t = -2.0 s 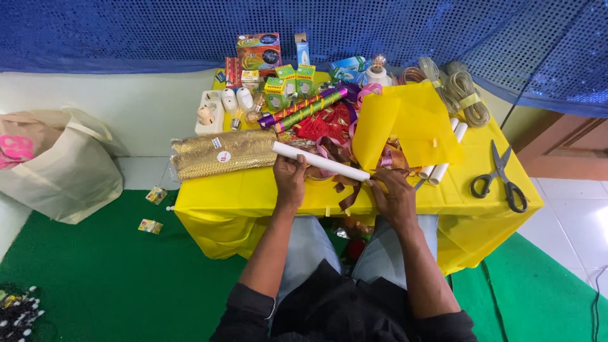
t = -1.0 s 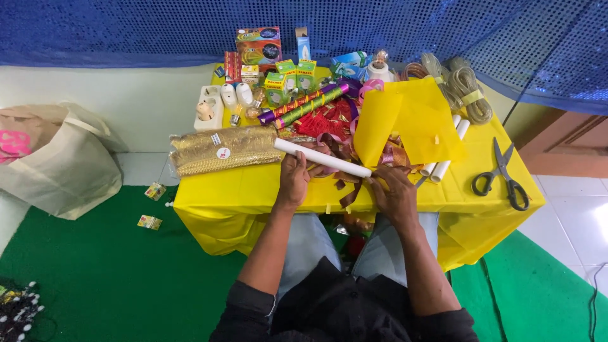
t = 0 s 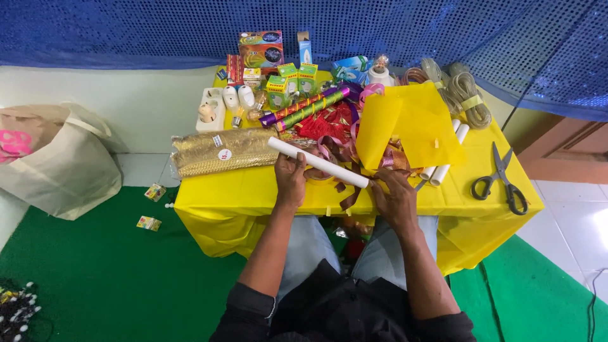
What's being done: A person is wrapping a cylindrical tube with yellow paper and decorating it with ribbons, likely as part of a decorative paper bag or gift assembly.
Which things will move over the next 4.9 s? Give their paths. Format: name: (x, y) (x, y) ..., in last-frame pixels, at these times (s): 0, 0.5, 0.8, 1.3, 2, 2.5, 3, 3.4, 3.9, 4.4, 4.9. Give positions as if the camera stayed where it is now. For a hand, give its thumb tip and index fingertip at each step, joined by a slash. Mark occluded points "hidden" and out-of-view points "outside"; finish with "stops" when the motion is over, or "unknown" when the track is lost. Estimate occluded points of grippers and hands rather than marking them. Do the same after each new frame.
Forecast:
white tube: (318, 162) (320, 164) (320, 166) (319, 167) (322, 167) (312, 170) (322, 176) (322, 169) (311, 167) (313, 182) (303, 204)
yellow paper sheet: (376, 129) (376, 129) (376, 129) (376, 129) (376, 129) (377, 125) (325, 123) (327, 123) (322, 133) (331, 147) (345, 142)
left hand: (301, 153)/(300, 148) (303, 153)/(302, 149) (304, 153)/(304, 149) (304, 153)/(304, 148) (307, 153)/(306, 148) (302, 150)/(305, 146) (308, 147)/(312, 143) (306, 130)/(318, 133) (303, 129)/(306, 134) (315, 147)/(317, 147) (320, 163)/(323, 166)
right hand: (373, 181)/(372, 176) (374, 180)/(373, 177) (373, 181)/(373, 177) (372, 179)/(373, 177) (372, 180)/(373, 177) (379, 165)/(381, 159) (337, 148)/(333, 138) (344, 148)/(338, 147) (345, 162)/(339, 155) (363, 142)/(346, 139) (366, 116)/(367, 111)

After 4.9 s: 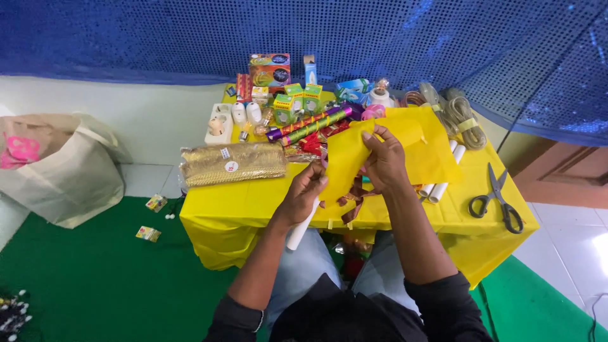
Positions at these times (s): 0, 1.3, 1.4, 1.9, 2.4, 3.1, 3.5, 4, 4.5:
white tube: (306, 217) (309, 202) (310, 202) (311, 214) (314, 215) (313, 223) (312, 222) hidden hidden
yellow paper sheet: (348, 159) (329, 172) (326, 172) (327, 178) (331, 181) (329, 183) (325, 181) (321, 180) (321, 177)
left hand: (324, 177)/(327, 180) (303, 158)/(302, 159) (299, 159)/(298, 160) (304, 157)/(299, 156) (309, 164)/(301, 160) (311, 162)/(304, 162) (303, 164)/(309, 162) (296, 156)/(304, 158) (298, 156)/(309, 155)
right hand: (368, 134)/(370, 130) (342, 175)/(339, 152) (338, 177)/(334, 154) (340, 180)/(334, 156) (341, 183)/(335, 160) (341, 186)/(336, 163) (342, 190)/(336, 171) (340, 191)/(338, 183) (341, 193)/(340, 190)

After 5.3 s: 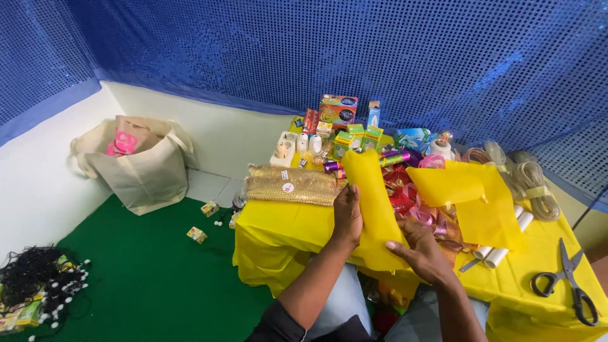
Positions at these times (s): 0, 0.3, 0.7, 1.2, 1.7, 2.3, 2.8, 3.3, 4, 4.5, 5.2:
yellow paper sheet: (374, 209) (378, 206) (387, 210) (404, 202) (401, 197) (407, 204) (401, 194) (395, 195) (395, 194) (393, 193) (387, 192)
left hand: (356, 186)/(368, 194) (358, 186)/(370, 198) (367, 182)/(372, 199) (403, 194)/(400, 186) (384, 178)/(385, 177) (390, 186)/(382, 178) (405, 197)/(396, 188) (400, 200)/(392, 191) (405, 199)/(398, 194) (403, 199)/(397, 196) (396, 195)/(387, 187)
right hand: (386, 247)/(383, 231) (386, 246)/(384, 233) (394, 245)/(398, 242) (417, 240)/(418, 235) (469, 236)/(449, 231) (433, 237)/(435, 225) (453, 230)/(435, 231) (433, 236)/(430, 233) (437, 235)/(431, 234) (434, 234)/(429, 237) (432, 238)/(436, 220)

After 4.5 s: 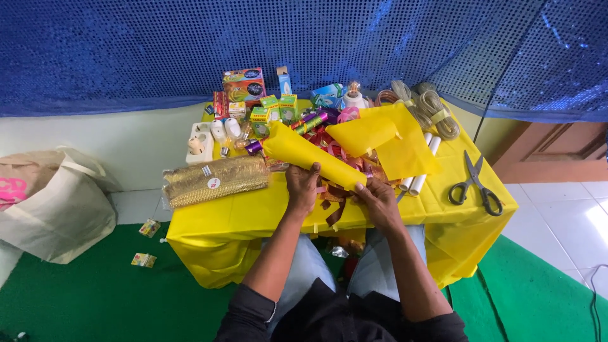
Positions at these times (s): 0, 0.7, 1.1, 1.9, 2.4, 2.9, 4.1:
left hand: (321, 162)/(315, 160) (314, 159)/(306, 154) (312, 159)/(306, 154) (316, 163)/(305, 157) (319, 165)/(305, 157) (318, 164)/(301, 152) (309, 156)/(295, 153)
right hand: (359, 184)/(357, 188) (358, 188)/(358, 170) (359, 190)/(357, 176) (359, 187)/(356, 176) (359, 186)/(355, 176) (355, 190)/(355, 179) (349, 184)/(349, 174)

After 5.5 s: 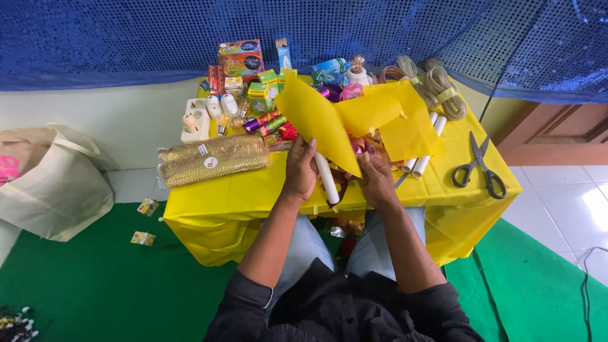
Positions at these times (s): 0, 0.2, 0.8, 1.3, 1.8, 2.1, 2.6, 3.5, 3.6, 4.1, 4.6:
white tube: (323, 171) (320, 170) (309, 163) (305, 157) (314, 159) (315, 161) (312, 161) (308, 151) (310, 151) (315, 151) (317, 149)
yellow paper sheet: (318, 121) (324, 120) (329, 132) (343, 139) (339, 153) (338, 152) (334, 159) (340, 150) (341, 150) (343, 147) (344, 145)
left hand: (311, 139)/(315, 127) (314, 139)/(315, 131) (296, 134)/(296, 128) (293, 139)/(298, 135) (304, 137)/(305, 135) (311, 141)/(306, 137) (307, 137)/(309, 138) (303, 129)/(299, 128) (296, 127)/(292, 123) (308, 132)/(300, 130) (316, 136)/(312, 137)
right hand: (368, 157)/(354, 159) (368, 147)/(364, 140) (362, 151)/(365, 142) (361, 148)/(364, 139) (355, 166)/(356, 160) (356, 169)/(354, 165) (350, 178)/(350, 175) (351, 172)/(350, 166) (352, 169)/(352, 165) (355, 166)/(353, 165) (359, 165)/(356, 159)

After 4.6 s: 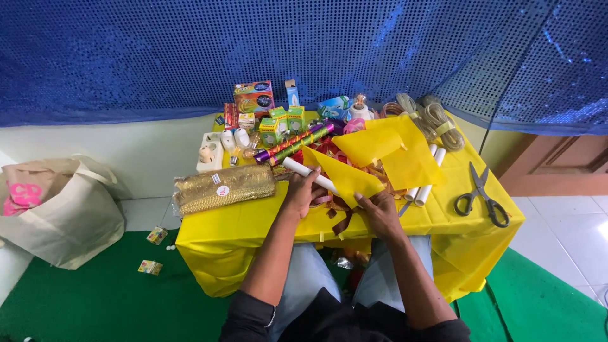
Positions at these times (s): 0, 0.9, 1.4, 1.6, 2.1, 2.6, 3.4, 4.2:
white tube: (320, 180) (319, 182) (315, 183) (315, 183) (312, 180) (307, 167) (300, 155) (304, 153)
yellow paper sheet: (346, 176) (346, 179) (339, 175) (337, 176) (333, 171) (336, 158) (330, 146) (328, 151)
left hand: (319, 167)/(316, 169) (317, 160)/(314, 159) (308, 158)/(309, 159) (305, 157)/(305, 158) (306, 159)/(307, 159) (303, 150)/(304, 148) (294, 141)/(296, 136) (300, 150)/(293, 143)
right hand: (360, 195)/(357, 189) (360, 198)/(358, 193) (358, 197)/(357, 194) (359, 198)/(357, 195) (357, 191)/(355, 188) (357, 172)/(355, 167) (356, 159)/(352, 155) (346, 161)/(342, 158)

